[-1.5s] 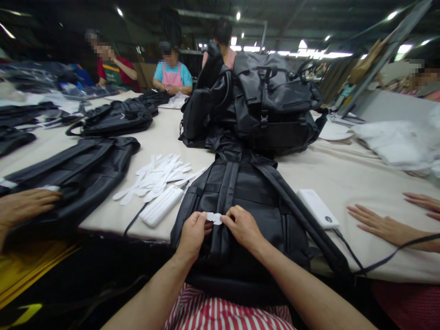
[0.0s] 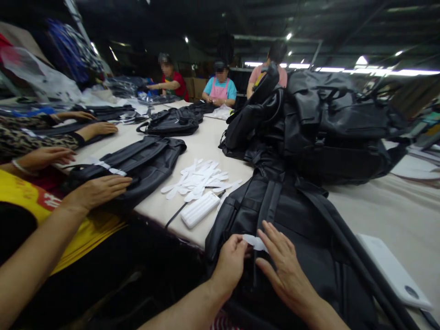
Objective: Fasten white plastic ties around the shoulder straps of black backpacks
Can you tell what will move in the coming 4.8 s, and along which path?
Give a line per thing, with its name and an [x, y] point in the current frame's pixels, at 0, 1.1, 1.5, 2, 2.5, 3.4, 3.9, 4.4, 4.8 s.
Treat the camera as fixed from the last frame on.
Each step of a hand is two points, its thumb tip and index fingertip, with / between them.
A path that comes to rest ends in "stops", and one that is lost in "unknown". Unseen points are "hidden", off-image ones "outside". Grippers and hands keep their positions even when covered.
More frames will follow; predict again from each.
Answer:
black backpack: [285, 247] [285, 247] [285, 247] [285, 247] [285, 247] [266, 242] [284, 254] [281, 265] [271, 246]
white plastic tie: hidden hidden [230, 203] [299, 247] outside [399, 319] outside [360, 287] [338, 267]
left hand: [247, 240]/[252, 241] [211, 234]/[215, 233] [219, 215]/[233, 222] [308, 264]/[305, 262] [359, 320]/[355, 316] [381, 319]/[373, 316] [431, 321]/[428, 329] [337, 232]/[345, 239] [335, 288]/[340, 295]
right hand: [262, 255]/[258, 231] [220, 185]/[220, 187] [238, 204]/[230, 203] [324, 276]/[314, 258] outside outside outside outside/[337, 313] [340, 269]/[330, 267]

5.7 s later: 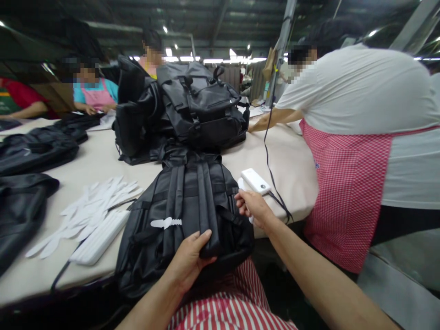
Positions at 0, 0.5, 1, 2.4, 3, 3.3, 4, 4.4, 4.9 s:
white plastic tie: [245, 197] [224, 213] [221, 208] [219, 205] [230, 206] [230, 206] [235, 200] [217, 217] [216, 210]
left hand: [213, 232]/[214, 233] [215, 233]/[208, 228] [214, 233]/[213, 223] [212, 225]/[216, 220] [210, 225]/[212, 227] [210, 226]/[211, 227] [203, 224]/[205, 227] [198, 217]/[200, 220] [207, 221]/[211, 225]
right hand: [237, 192]/[234, 199] [211, 220]/[215, 213] [211, 217]/[217, 209] [209, 213]/[213, 205] [228, 200]/[223, 204] [226, 200]/[222, 204] [232, 194]/[232, 197] [212, 219]/[214, 221] [210, 210]/[210, 214]

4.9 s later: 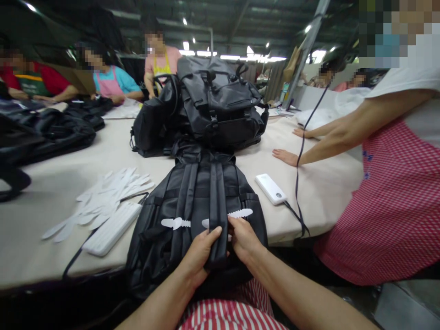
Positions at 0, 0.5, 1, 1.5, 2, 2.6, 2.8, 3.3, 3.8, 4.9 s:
white plastic tie: [232, 216] [229, 213] [214, 219] [214, 221] [208, 224] [211, 221] [211, 222] [208, 223] [212, 221] [214, 222]
left hand: [222, 228]/[225, 231] [222, 227]/[217, 219] [220, 228]/[218, 220] [220, 231]/[219, 228] [208, 223]/[209, 229] [209, 220]/[209, 225] [210, 221]/[210, 225] [209, 222]/[210, 227] [210, 225]/[213, 225] [213, 222]/[209, 228]
right hand: [226, 216]/[225, 220] [229, 216]/[225, 209] [219, 219]/[213, 219] [216, 219]/[218, 221] [213, 219]/[220, 224] [218, 220]/[218, 226] [216, 220]/[216, 225] [211, 223]/[216, 226] [214, 221]/[214, 223] [218, 220]/[219, 226]

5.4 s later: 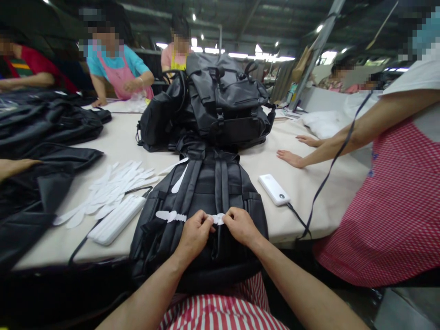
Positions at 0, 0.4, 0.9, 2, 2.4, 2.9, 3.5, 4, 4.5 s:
left hand: [213, 218]/[211, 226] [214, 222]/[212, 228] [212, 215]/[207, 220] [209, 210]/[206, 218] [207, 209]/[205, 215] [217, 213]/[213, 212] [221, 214]/[217, 210] [212, 215]/[210, 213] [215, 219]/[210, 213]
right hand: [226, 216]/[227, 224] [228, 217]/[227, 223] [224, 214]/[226, 221] [224, 209]/[225, 196] [225, 206]/[225, 200] [227, 207]/[226, 203] [229, 222]/[230, 229] [227, 223]/[226, 228] [218, 214]/[222, 219]

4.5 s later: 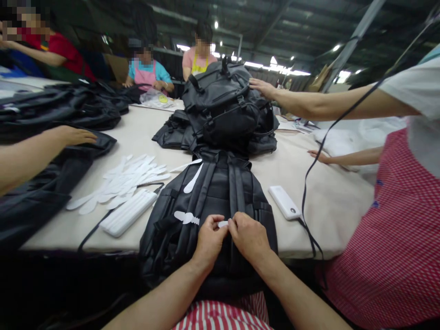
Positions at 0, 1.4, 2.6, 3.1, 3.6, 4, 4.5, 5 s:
black backpack: [213, 220] [213, 220] hidden [213, 221] [212, 222] [216, 218] [222, 199] [227, 195]
white plastic tie: [192, 180] [192, 180] [164, 149] hidden hidden hidden hidden hidden
left hand: [229, 225]/[223, 218] [235, 224]/[225, 213] [175, 166]/[173, 168] [155, 220]/[153, 216] [182, 305]/[190, 282] [210, 277]/[214, 254] [210, 223]/[210, 217] [213, 201]/[212, 197]
right hand: [232, 221]/[236, 226] [234, 215]/[245, 196] unknown

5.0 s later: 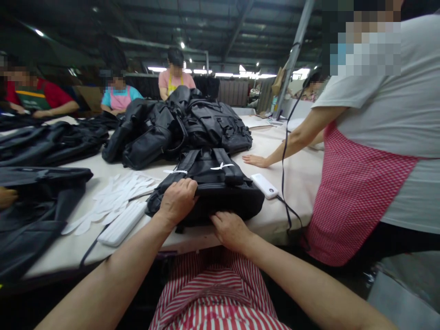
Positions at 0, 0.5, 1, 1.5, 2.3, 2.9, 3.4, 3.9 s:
black backpack: [208, 185] [208, 186] [206, 189] [206, 195] [206, 195] [207, 193] [207, 195] [209, 198]
left hand: [196, 192]/[194, 189] [208, 201]/[201, 190] [206, 192]/[200, 188] [205, 206]/[198, 202] [200, 215]/[204, 210] [207, 209]/[211, 206] [216, 221]/[218, 213] [220, 236]/[224, 231]
right hand: [218, 227]/[210, 218] [220, 224]/[215, 217] [219, 237]/[217, 234] [210, 243]/[209, 241] [217, 236]/[208, 223] [215, 225]/[210, 218] [218, 231]/[212, 228] [221, 237]/[214, 235]

